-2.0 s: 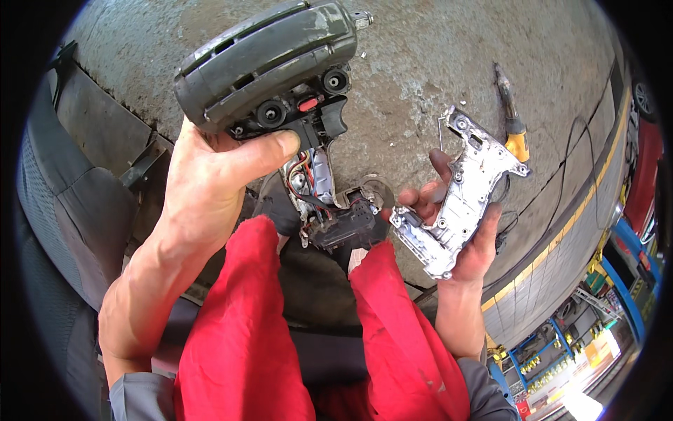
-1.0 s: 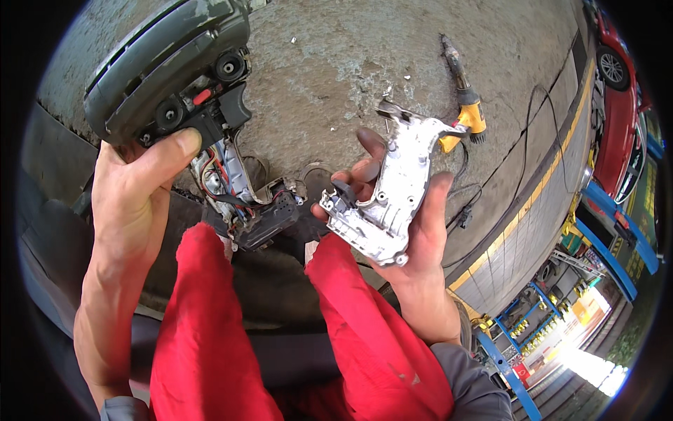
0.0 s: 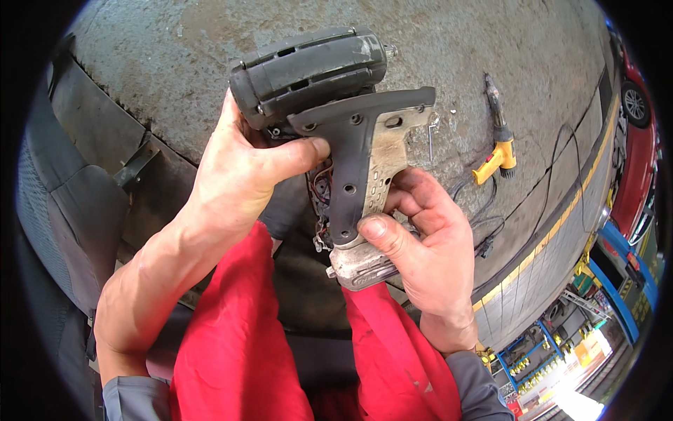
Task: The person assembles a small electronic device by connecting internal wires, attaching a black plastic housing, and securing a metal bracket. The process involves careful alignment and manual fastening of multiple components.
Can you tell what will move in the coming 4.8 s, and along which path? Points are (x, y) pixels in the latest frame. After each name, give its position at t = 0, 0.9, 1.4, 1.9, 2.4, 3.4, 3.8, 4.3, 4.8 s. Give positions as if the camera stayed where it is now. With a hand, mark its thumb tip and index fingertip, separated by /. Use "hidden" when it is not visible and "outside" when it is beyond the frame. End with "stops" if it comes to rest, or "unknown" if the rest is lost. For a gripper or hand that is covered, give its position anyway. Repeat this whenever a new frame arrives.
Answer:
dark gray impact wrench body: (313, 89) (311, 103) (327, 118) (355, 124) (354, 110) (354, 87) (341, 79) (299, 102) (335, 122)
black and white handle housing half: (366, 174) (342, 186) (354, 197) (370, 202) (377, 188) (384, 164) (369, 161) (306, 175) (313, 219)
left hand: (315, 147)/(314, 94) (303, 173)/(309, 109) (315, 185)/(312, 117) (340, 181)/(335, 103) (346, 162)/(332, 91) (343, 142)/(331, 76) (337, 136)/(316, 76) (287, 152)/(294, 114) (302, 190)/(306, 143)
right hand: (358, 224)/(370, 172) (364, 181)/(378, 126) (366, 155)/(355, 125) (387, 158)/(373, 128) (364, 214)/(393, 134) (362, 203)/(403, 172) (372, 203)/(401, 156) (389, 198)/(370, 163) (380, 201)/(371, 128)

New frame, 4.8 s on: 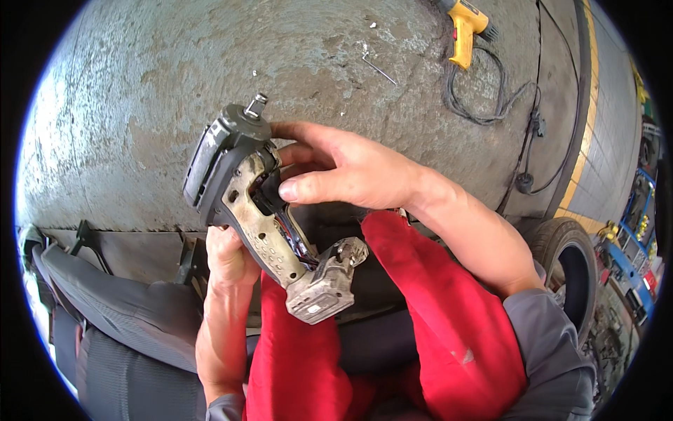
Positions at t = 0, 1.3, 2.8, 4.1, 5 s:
dark gray impact wrench body: (226, 163) (228, 165) (221, 173) (235, 177) (247, 207)
black and white handle housing half: (265, 238) (292, 246) (293, 245) (305, 238) (317, 248)
left hand: (236, 227)/(248, 176) (244, 231)/(249, 189) (262, 231)/(239, 179) (280, 219)/(261, 182) (207, 212)/(222, 196)
right hand: (285, 197)/(261, 135) (299, 238)/(279, 199) (279, 224)/(283, 195) (284, 214)/(271, 187) (295, 231)/(293, 219)

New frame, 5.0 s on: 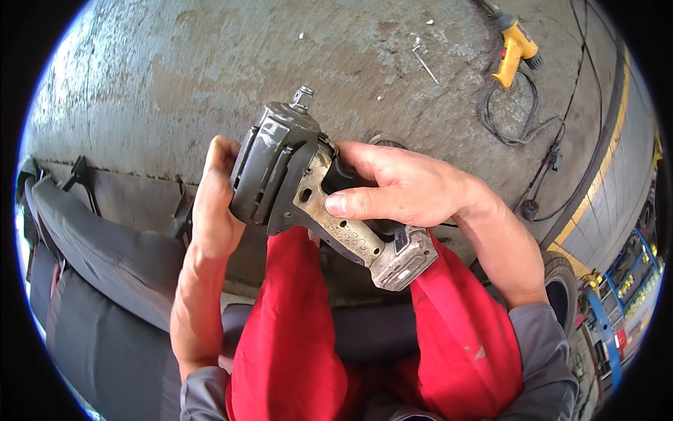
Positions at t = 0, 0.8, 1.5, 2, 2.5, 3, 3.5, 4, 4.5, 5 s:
dark gray impact wrench body: (276, 168) (279, 203) (266, 182) (266, 180) (267, 175) (267, 176) (269, 179) (290, 171) (315, 172) (337, 157)
black and white handle housing half: (342, 226) (349, 234) (331, 192) (330, 186) (332, 176) (328, 179) (328, 176) (345, 177) (363, 183) (390, 181)
left hand: (231, 164)/(246, 152) (266, 217)/(297, 168) (244, 186)/(286, 151) (242, 183)/(282, 151) (247, 185)/(283, 150) (253, 192)/(288, 151) (262, 203)/(287, 151) (311, 197)/(297, 151) (335, 195)/(309, 151) (354, 180)/(323, 133)
right hand: (328, 204)/(319, 191) (338, 219)/(334, 173) (363, 218)/(336, 170) (359, 207)/(327, 158) (337, 200)/(328, 143) (327, 199)/(334, 159) (326, 182)/(357, 156) (335, 187)/(353, 164) (350, 189)/(364, 164) (366, 177)/(379, 156)

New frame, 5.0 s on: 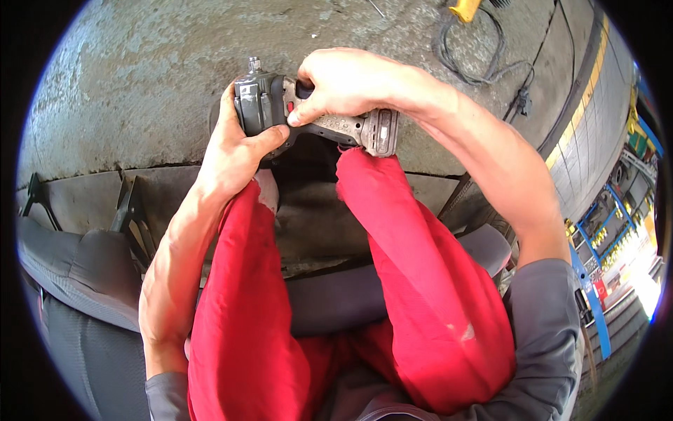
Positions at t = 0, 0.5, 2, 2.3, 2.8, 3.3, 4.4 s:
dark gray impact wrench body: (267, 105) (290, 98) (308, 111) (305, 108) (295, 110) (290, 106) (333, 99)
black and white handle housing half: (332, 124) (345, 125) (337, 125) (321, 133) (288, 135) (279, 128) (334, 120)
left hand: (288, 127)/(252, 82) (297, 124)/(268, 72) (285, 115)/(308, 85) (277, 108)/(299, 83) (274, 112)/(290, 80) (270, 108)/(275, 84) (314, 127)/(321, 86)
right hand: (302, 122)/(318, 98) (322, 122)/(338, 103) (347, 144)/(378, 78) (331, 153)/(371, 77) (307, 163)/(358, 70) (306, 158)/(352, 70) (362, 91)/(376, 55)

